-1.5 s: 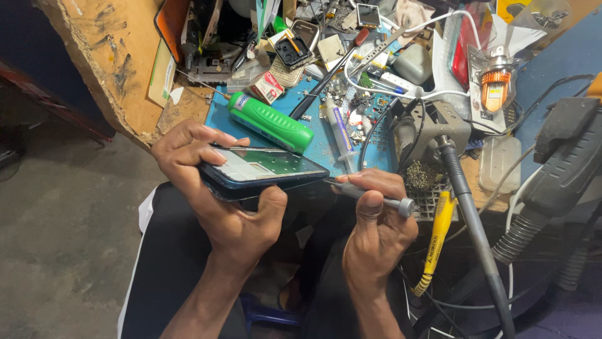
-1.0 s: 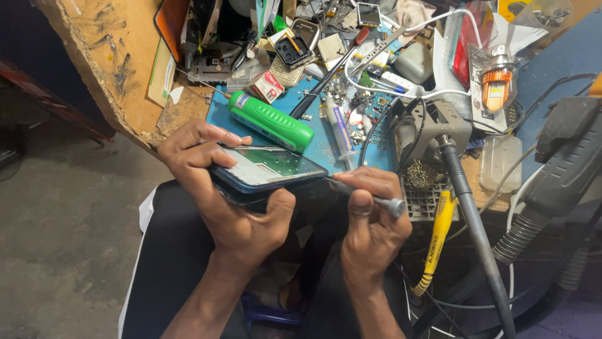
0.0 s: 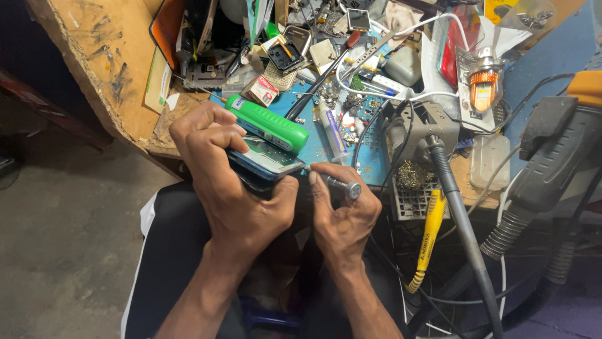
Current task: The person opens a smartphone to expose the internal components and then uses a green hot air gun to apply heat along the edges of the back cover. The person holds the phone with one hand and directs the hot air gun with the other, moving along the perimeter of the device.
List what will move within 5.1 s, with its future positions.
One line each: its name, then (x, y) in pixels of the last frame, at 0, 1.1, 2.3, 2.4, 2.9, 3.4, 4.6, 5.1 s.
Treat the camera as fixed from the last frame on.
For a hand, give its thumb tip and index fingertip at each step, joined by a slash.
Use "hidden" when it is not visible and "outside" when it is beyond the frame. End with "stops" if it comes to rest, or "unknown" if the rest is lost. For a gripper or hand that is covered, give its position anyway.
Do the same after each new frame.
smartphone body: (263, 158) (244, 148) (229, 157) (232, 157) (235, 157) (254, 162) (321, 137) (330, 150)
black phone back cover: (254, 182) (228, 171) (223, 174) (226, 176) (228, 175) (241, 176) (277, 164) (281, 157)
small silver screwdriver: (335, 183) (346, 190) (330, 86) (329, 87) (317, 90) stops
left hand: (278, 167)/(241, 147) (247, 172)/(201, 124) (210, 173)/(166, 106) (216, 173)/(172, 106) (215, 169)/(185, 105) (234, 170)/(215, 96) (299, 190)/(270, 113) (297, 176)/(276, 125)
right hand: (314, 175)/(317, 166) (325, 185)/(324, 173) (338, 119)/(335, 96) (329, 114)/(336, 79) (311, 128)/(319, 104) (254, 194)/(274, 146) (326, 176)/(324, 139) (352, 168)/(327, 141)

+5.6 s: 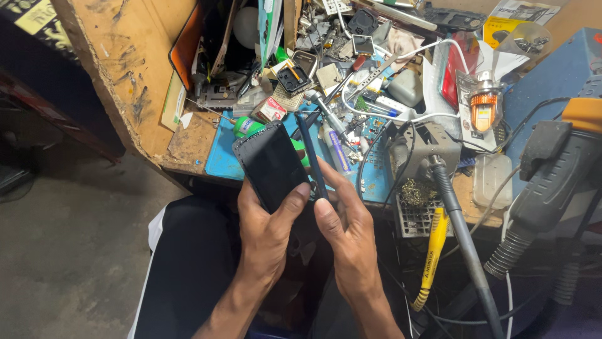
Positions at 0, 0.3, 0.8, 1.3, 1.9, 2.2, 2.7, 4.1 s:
smartphone body: (313, 165) (322, 158) (336, 171) (335, 173) (325, 180) (324, 182) (294, 183) (262, 257)
black phone back cover: (274, 171) (278, 170) (276, 183) (269, 187) (259, 190) (261, 192) (241, 212) (307, 271)
left hand: (306, 189)/(292, 154) (292, 183)/(281, 149) (275, 173)/(283, 159) (281, 182)/(293, 152) (252, 161)/(281, 153) (249, 166)/(272, 160) (211, 189)/(236, 174) (264, 238)/(278, 234)
right hand: (317, 206)/(319, 165) (333, 197)/(323, 164) (365, 189)/(333, 170) (371, 189)/(335, 171) (368, 190)/(328, 178) (343, 207)/(329, 174) (304, 229)/(319, 184) (275, 165)/(283, 131)

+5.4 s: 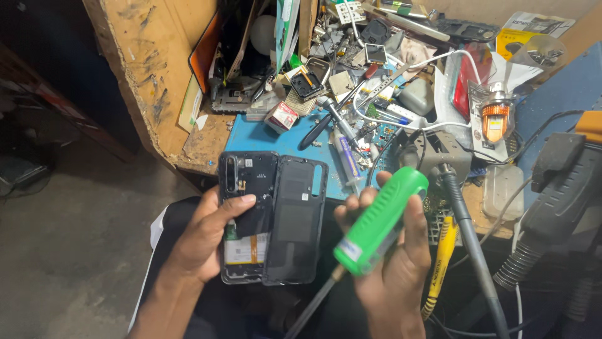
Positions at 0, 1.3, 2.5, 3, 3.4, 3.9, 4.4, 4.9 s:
smartphone body: (247, 217) (260, 178) (274, 152) stops
black phone back cover: (295, 221) (282, 223) (285, 195) (289, 194) stops
green electric tool with thin metal tip: (381, 221) (331, 248) (328, 237) (331, 236) (346, 224) (357, 174) (360, 183) (375, 181)
left hand: (249, 200)/(262, 184) (282, 174)/(294, 160) (220, 160)/(215, 167) (271, 196)/(253, 179) (270, 200)/(253, 182) (261, 196)/(253, 184) (245, 192)/(252, 184) (240, 193)/(255, 184)
right hand: (420, 205)/(384, 182) (305, 236)/(350, 195) (300, 217)/(322, 203) (303, 226)/(333, 195) (363, 209)/(354, 181) (367, 181)/(360, 148) (347, 198)/(375, 150) (354, 201)/(391, 157)

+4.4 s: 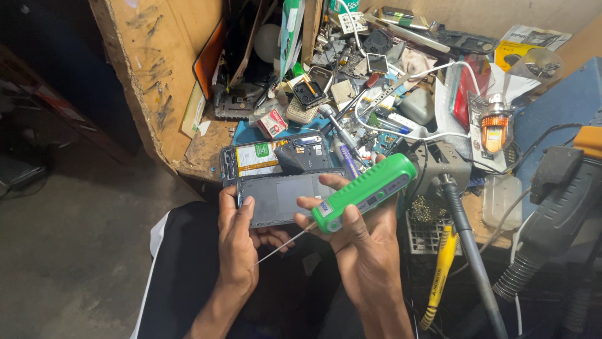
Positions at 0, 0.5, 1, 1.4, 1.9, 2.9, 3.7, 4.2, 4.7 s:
green electric tool with thin metal tip: (364, 193) (379, 191) (384, 199) (381, 196) (378, 191) (389, 192) (407, 197) (419, 202) (421, 231)
left hand: (247, 198)/(254, 190) (242, 199)/(256, 190) (242, 199)/(256, 191) (242, 199)/(256, 191) (239, 197)/(257, 192) (238, 197)/(256, 192) (239, 197)/(264, 189) (238, 200)/(272, 194) (250, 203)/(280, 204)
right hand: (350, 207)/(377, 159) (356, 210)/(393, 166) (403, 205)/(389, 170) (389, 206)/(390, 168) (362, 208)/(390, 164) (351, 218)/(390, 175) (357, 217)/(419, 174) (366, 216)/(412, 173) (358, 224)/(417, 203)

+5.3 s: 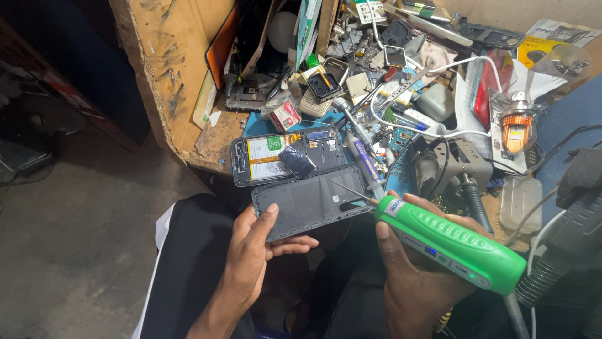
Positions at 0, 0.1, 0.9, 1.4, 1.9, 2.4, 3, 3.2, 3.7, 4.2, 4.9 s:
green electric tool with thin metal tip: (450, 244) (445, 242) (439, 245) (437, 246) (417, 267) (334, 290) (319, 322) (320, 328) (348, 318) (333, 318) (328, 311)
left hand: (270, 204)/(290, 202) (272, 203)/(291, 203) (272, 203)/(291, 200) (272, 203)/(291, 198) (270, 206)/(289, 201) (269, 206)/(288, 200) (266, 204)/(287, 198) (265, 204)/(284, 196) (275, 209)/(283, 193) stops
right hand: (380, 221)/(452, 212) (381, 223)/(451, 216) (375, 221)/(446, 215) (373, 221)/(441, 215) (357, 254)/(416, 229) (329, 274)/(339, 262) (333, 300)/(312, 255) (329, 301)/(308, 255) (340, 274)/(325, 228) (320, 277)/(322, 224) (312, 266)/(324, 241)

